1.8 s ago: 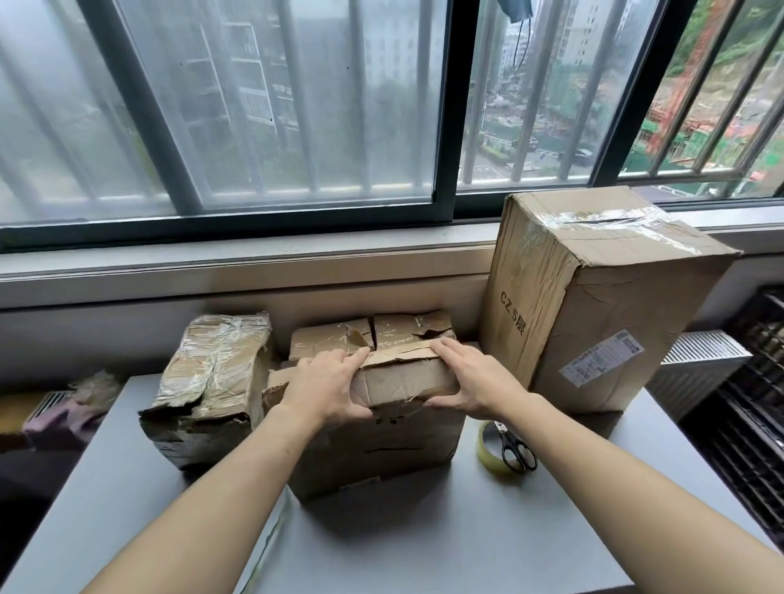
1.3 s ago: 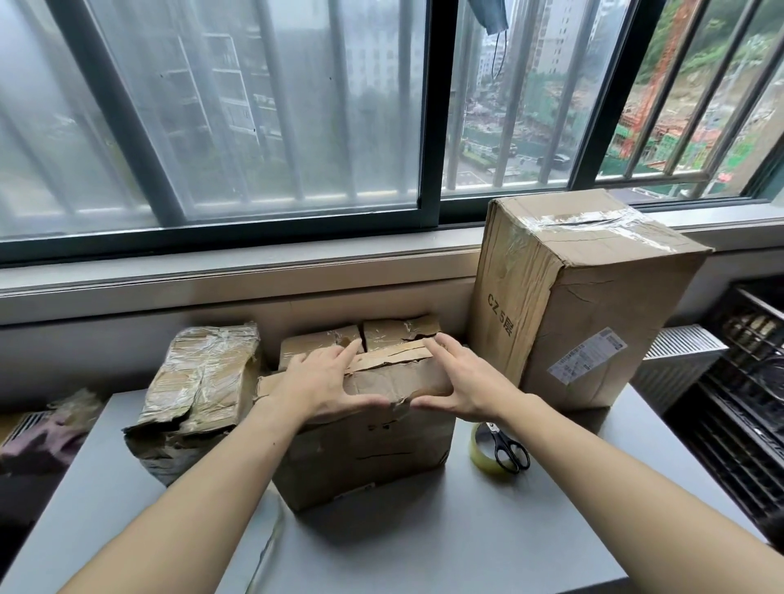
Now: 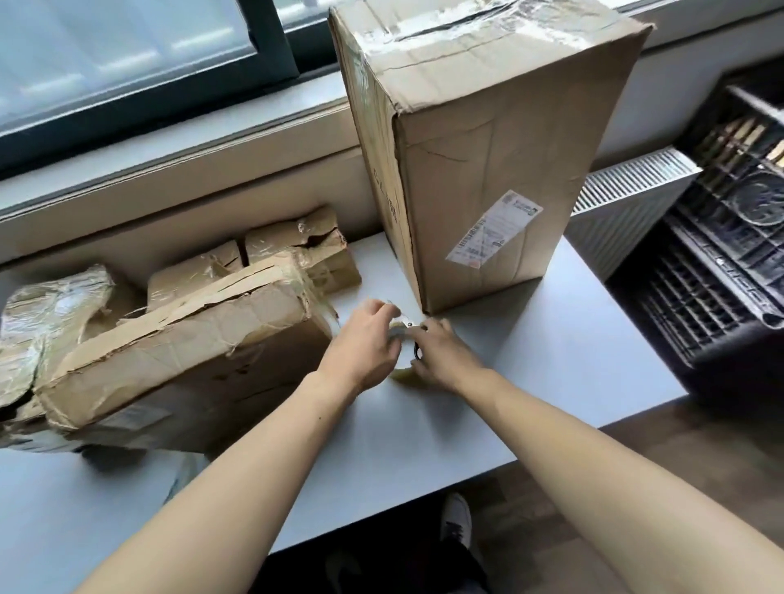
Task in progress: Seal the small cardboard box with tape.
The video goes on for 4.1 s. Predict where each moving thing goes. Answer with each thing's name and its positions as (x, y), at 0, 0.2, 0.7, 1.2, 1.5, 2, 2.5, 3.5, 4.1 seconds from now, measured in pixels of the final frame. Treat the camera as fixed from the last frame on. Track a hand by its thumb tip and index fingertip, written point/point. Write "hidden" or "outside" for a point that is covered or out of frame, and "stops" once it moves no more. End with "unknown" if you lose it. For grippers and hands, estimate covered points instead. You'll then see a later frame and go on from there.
yellowish packing tape roll: (402, 355) (404, 349) (400, 322) (347, 227) (245, 208) outside outside outside outside
black-handled scissors: (413, 336) (433, 336) (457, 369) stops
left hand: (398, 333)/(398, 316) (399, 368)/(400, 354) (401, 336)/(402, 340) (339, 219)/(347, 240) (235, 170)/(252, 213) (31, 274)/(47, 266) outside outside outside
right hand: (412, 358)/(408, 333) (438, 362)/(434, 337) (423, 322)/(422, 326) (356, 234)/(348, 229) (277, 235)/(276, 229) (25, 235)/(25, 258) outside outside outside

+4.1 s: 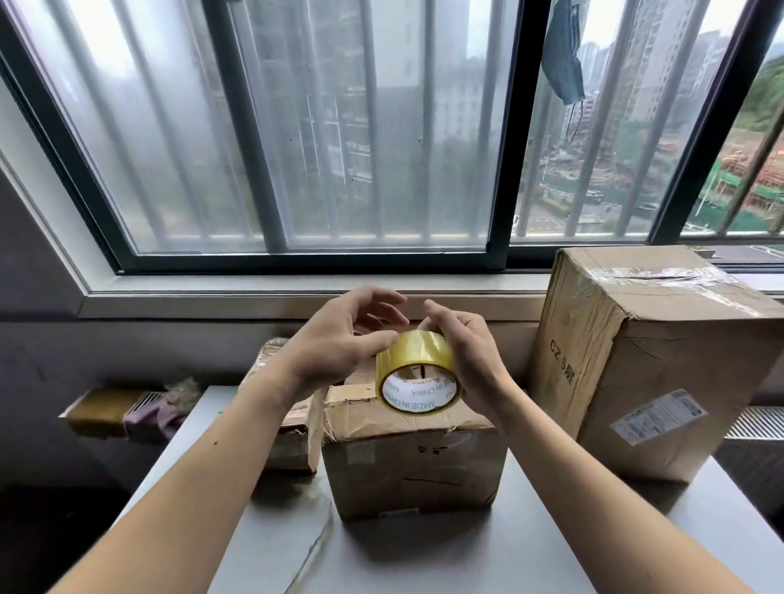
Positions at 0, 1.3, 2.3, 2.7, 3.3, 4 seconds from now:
yellowish packing tape roll: (418, 374) (416, 384) (340, 360) (368, 368) (325, 360) (337, 370)
left hand: (399, 336)/(407, 305) (389, 346)/(410, 327) (304, 316)/(308, 321) (225, 339)/(229, 344) (293, 429)/(300, 433) (326, 436)/(327, 440)
right hand: (420, 303)/(416, 343) (411, 321)/(424, 350) (336, 364)/(347, 382) (330, 347)/(379, 364) (282, 336)/(311, 347) (292, 351)/(329, 356)

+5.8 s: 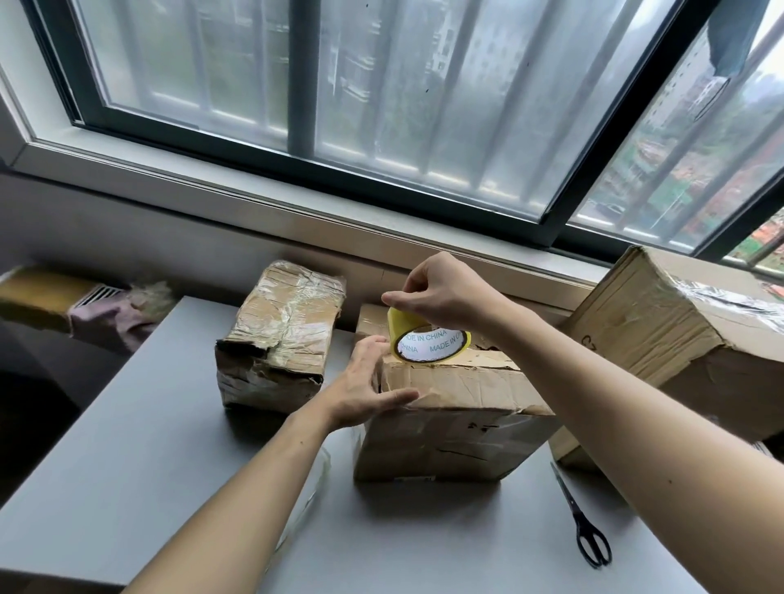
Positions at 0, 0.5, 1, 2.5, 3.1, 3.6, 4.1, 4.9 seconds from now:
narrow brown cardboard box: (447, 416) (449, 416) (457, 419) (467, 428) stops
yellowish packing tape roll: (429, 333) (430, 330) (453, 345) (507, 355) (516, 348) (555, 370) (554, 366) (596, 368)
left hand: (416, 395)/(397, 339) (415, 389)/(402, 357) (431, 424)/(404, 346) (444, 430)/(417, 354) (452, 437)/(439, 347) (444, 432)/(447, 341) (503, 431)/(500, 338) (500, 425)/(502, 343)
right hand: (382, 292)/(405, 311) (380, 296)/(410, 311) (410, 305)/(438, 325) (497, 311)/(514, 336) (517, 305)/(542, 335) (555, 331)/(580, 356) (551, 327)/(575, 355) (591, 325)/(622, 352)

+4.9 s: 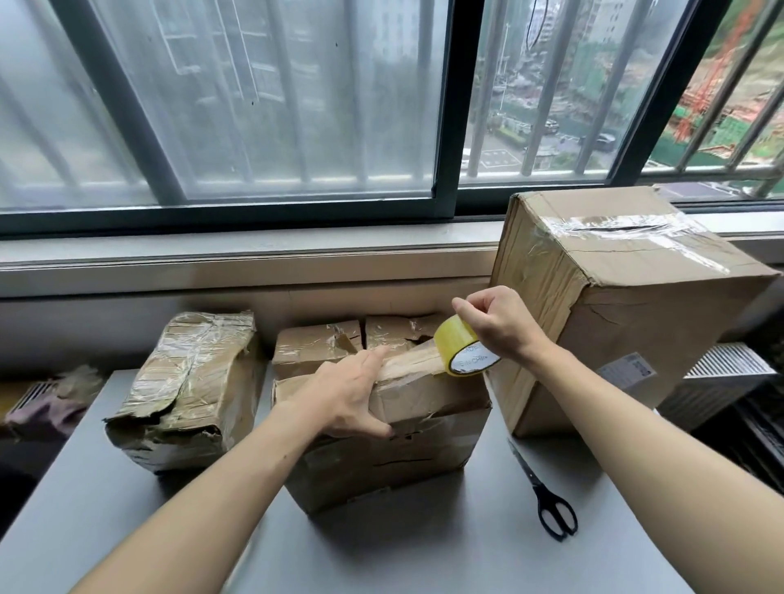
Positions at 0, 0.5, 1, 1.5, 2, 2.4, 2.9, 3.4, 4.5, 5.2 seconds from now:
narrow brown cardboard box: (383, 431) (385, 428) (385, 426) (378, 426) stops
yellowish packing tape roll: (467, 345) (468, 349) (466, 347) (502, 368) (498, 380) (496, 383) (495, 379) (491, 396) (465, 411) (473, 413)
left hand: (393, 429)/(388, 341) (429, 435)/(420, 334) (423, 425)/(430, 343) (413, 430)/(426, 342) (405, 431)/(422, 347) (448, 450)/(452, 350) (467, 424)/(466, 345) (456, 426)/(458, 349) (471, 430)/(457, 368) (479, 430)/(457, 341)
right hand: (453, 301)/(487, 321) (473, 306)/(479, 344) (475, 301)/(489, 339) (504, 328)/(534, 354) (500, 339)/(528, 366) (497, 342)/(519, 371) (508, 336)/(507, 365) (501, 360)/(518, 388) (461, 377)/(469, 388) (468, 364)/(459, 359)

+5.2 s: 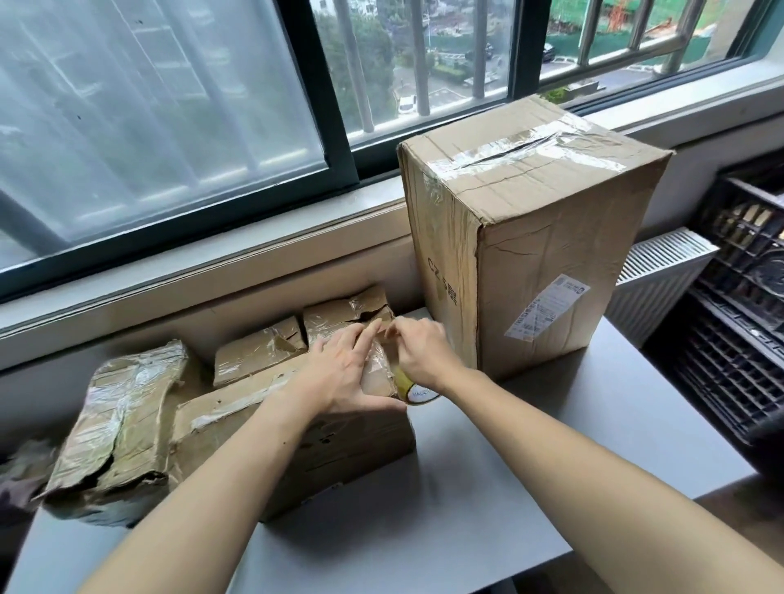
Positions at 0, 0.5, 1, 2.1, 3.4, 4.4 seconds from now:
left hand: (404, 405)/(378, 316) (283, 409)/(273, 355) (243, 420)/(219, 371) (186, 432)/(192, 418) (177, 430)/(172, 418) (175, 436)/(177, 430)
right hand: (397, 337)/(389, 332) (309, 377)/(320, 343) (275, 403)/(285, 353) (215, 425)/(222, 388) (247, 407)/(227, 393) (268, 395)/(260, 370)

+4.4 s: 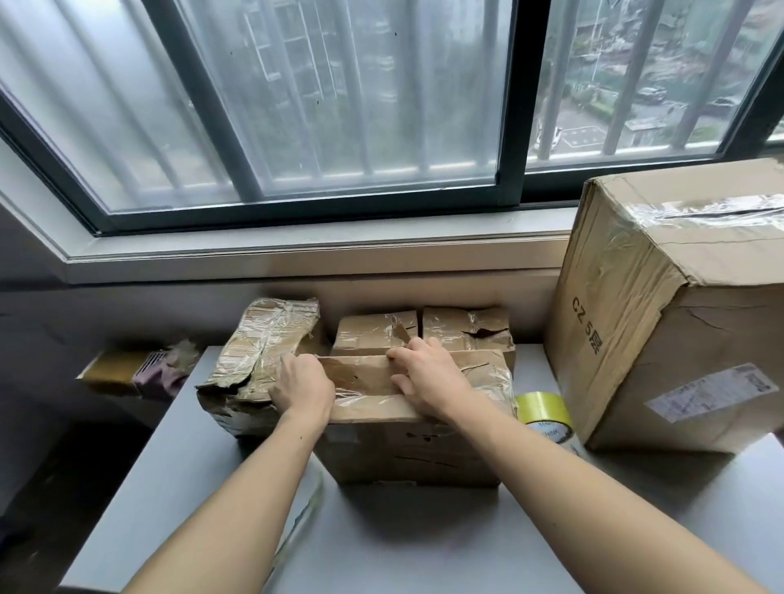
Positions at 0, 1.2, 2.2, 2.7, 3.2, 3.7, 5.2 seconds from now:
narrow brown cardboard box: (408, 419) (399, 431) (395, 441) (399, 438) (399, 439) (401, 449) (404, 438)
yellowish packing tape roll: (544, 418) (544, 418) hidden hidden hidden hidden (548, 467)
left hand: (309, 378)/(310, 374) (308, 387)/(317, 398) (306, 389)/(307, 400) (342, 394)/(317, 403) (310, 380)/(306, 399) (344, 387)/(324, 399) (514, 484)/(538, 383)
right hand: (392, 373)/(389, 349) (307, 385)/(320, 364) (321, 374)/(309, 383) (322, 363)/(314, 367) (321, 365)/(316, 368) (318, 364)/(319, 368) (527, 416)/(535, 433)

